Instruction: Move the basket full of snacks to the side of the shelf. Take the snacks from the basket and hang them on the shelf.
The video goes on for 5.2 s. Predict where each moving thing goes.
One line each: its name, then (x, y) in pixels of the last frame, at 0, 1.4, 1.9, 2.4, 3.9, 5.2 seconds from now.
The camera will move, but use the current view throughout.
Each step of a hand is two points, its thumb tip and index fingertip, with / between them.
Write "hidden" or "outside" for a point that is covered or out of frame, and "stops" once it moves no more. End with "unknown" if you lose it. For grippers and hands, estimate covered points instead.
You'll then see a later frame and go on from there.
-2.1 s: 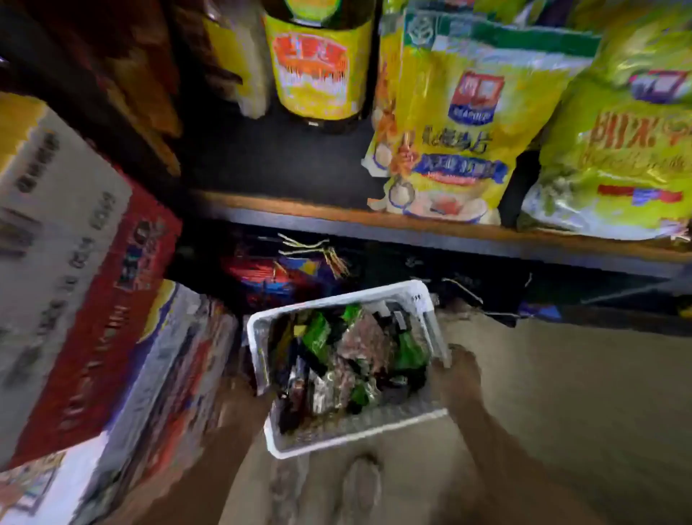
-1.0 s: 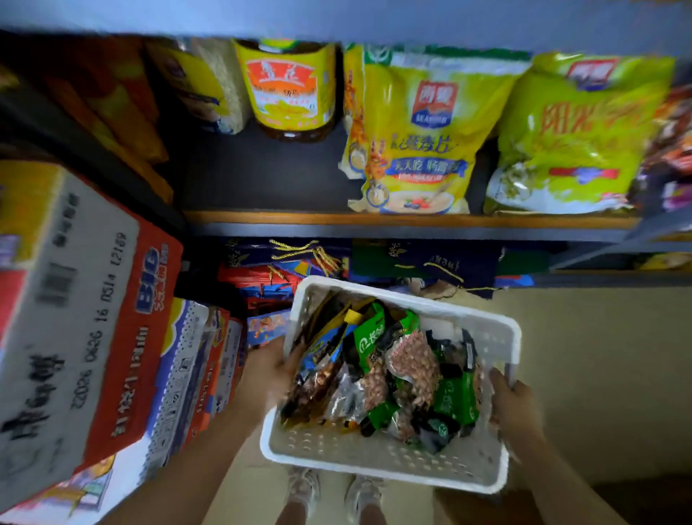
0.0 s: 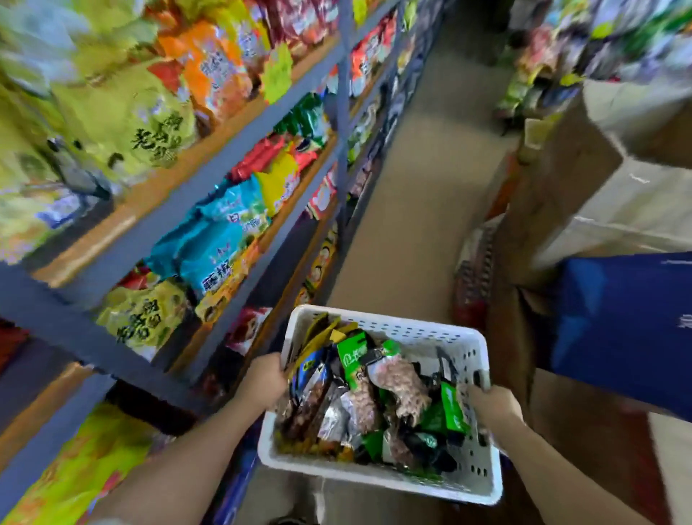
white plastic basket: (382, 403) (463, 94) (505, 62) (554, 50) (636, 166) (636, 167)
blue and yellow peanut packets: hidden (435, 83) (435, 83) (435, 83) (435, 83) (638, 150)
blue and yellow peanut packet: (309, 388) (309, 388) (309, 388) (309, 388) (309, 388) (635, 157)
left hand: (292, 372)/(282, 380) (423, 85)/(422, 86) (479, 51)/(475, 54) (538, 39)/(536, 39) (627, 155)/(626, 153) (631, 148)/(628, 146)
right hand: (462, 386)/(468, 406) (499, 99)/(499, 100) (536, 69)/(535, 68) (579, 62)/(575, 62) (648, 181)/(644, 181) (638, 156)/(635, 160)

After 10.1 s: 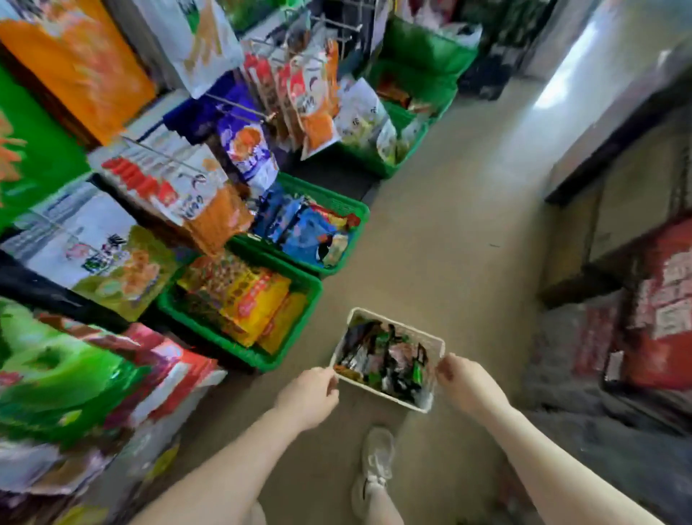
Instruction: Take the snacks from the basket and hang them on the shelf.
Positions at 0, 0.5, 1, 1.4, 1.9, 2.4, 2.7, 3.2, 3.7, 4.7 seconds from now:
green and black peanut packet: hidden (381, 348) (378, 345) (363, 340) (364, 344) (332, 313) (115, 310) hidden hidden outside
green and black peanut packet: hidden (400, 352) (396, 349) (391, 347) (403, 348) (398, 304) (275, 234) hidden outside outside
left hand: (338, 387)/(337, 383) (372, 361)/(362, 344) (377, 351)/(359, 334) (359, 344)/(357, 326) (362, 348)/(358, 329) (337, 316)/(316, 295) (130, 304)/(55, 288) unknown
right hand: (439, 372)/(440, 374) (407, 365)/(419, 362) (386, 360)/(407, 349) (396, 355)/(400, 349) (399, 355)/(405, 348) (388, 299)/(396, 303) (268, 226)/(269, 224) unknown

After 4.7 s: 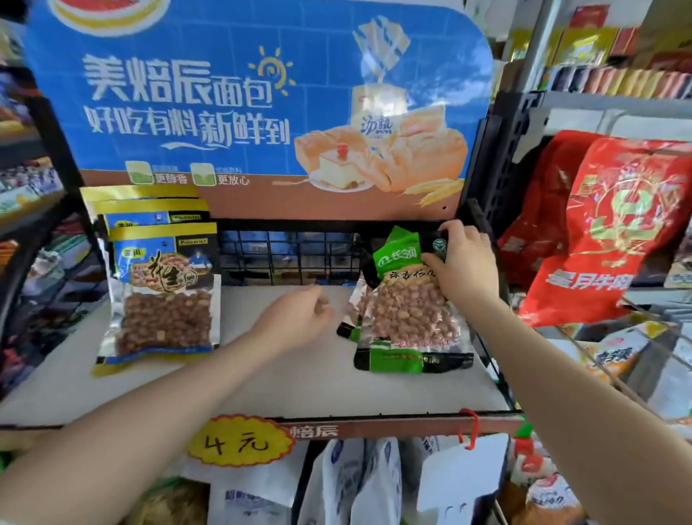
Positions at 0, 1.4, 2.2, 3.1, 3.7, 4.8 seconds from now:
green and black peanut packet: (411, 305) hidden hidden hidden hidden (417, 354)
left hand: (331, 303)/(326, 296) outside outside outside outside outside
right hand: (427, 251)/(446, 228) outside outside outside outside outside

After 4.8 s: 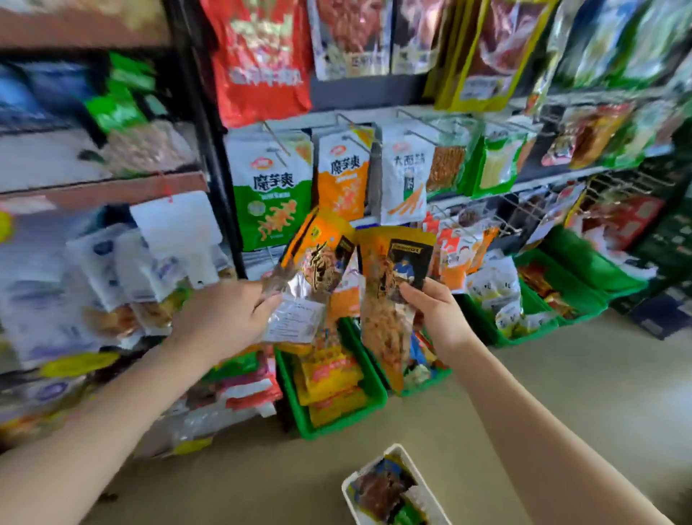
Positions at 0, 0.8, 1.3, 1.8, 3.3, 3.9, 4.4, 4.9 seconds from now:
orange peanut packet: (306, 279) outside outside (10, 119) hidden hidden hidden hidden
orange peanut packet: (389, 301) outside outside stops
green and black peanut packet: (411, 518) (411, 518) (411, 518) (411, 518) (411, 518) (411, 518) outside (403, 496)
left hand: (283, 291)/(246, 319) outside outside outside (309, 432)/(310, 429) (382, 499)/(379, 498) outside/(386, 514) (401, 502)/(401, 476)
right hand: (398, 287)/(388, 289) outside outside (14, 65)/(3, 60) (394, 476)/(395, 476) outside outside outside

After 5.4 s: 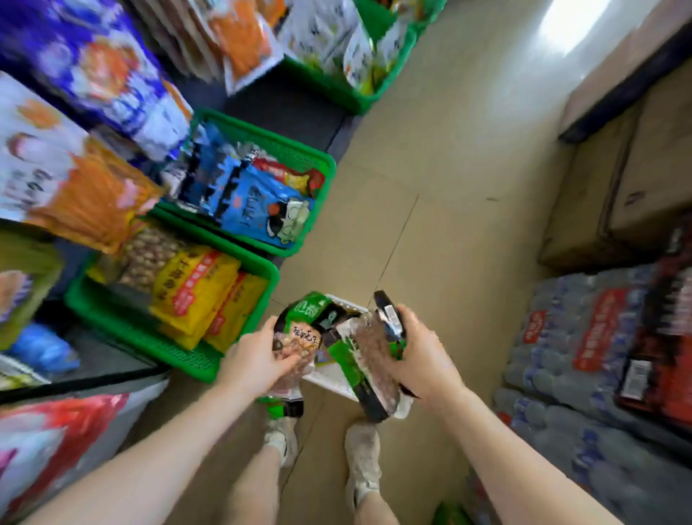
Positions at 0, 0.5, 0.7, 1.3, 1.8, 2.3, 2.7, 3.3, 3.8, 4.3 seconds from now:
green and black peanut packet: (370, 357) outside hidden hidden hidden hidden hidden hidden hidden hidden

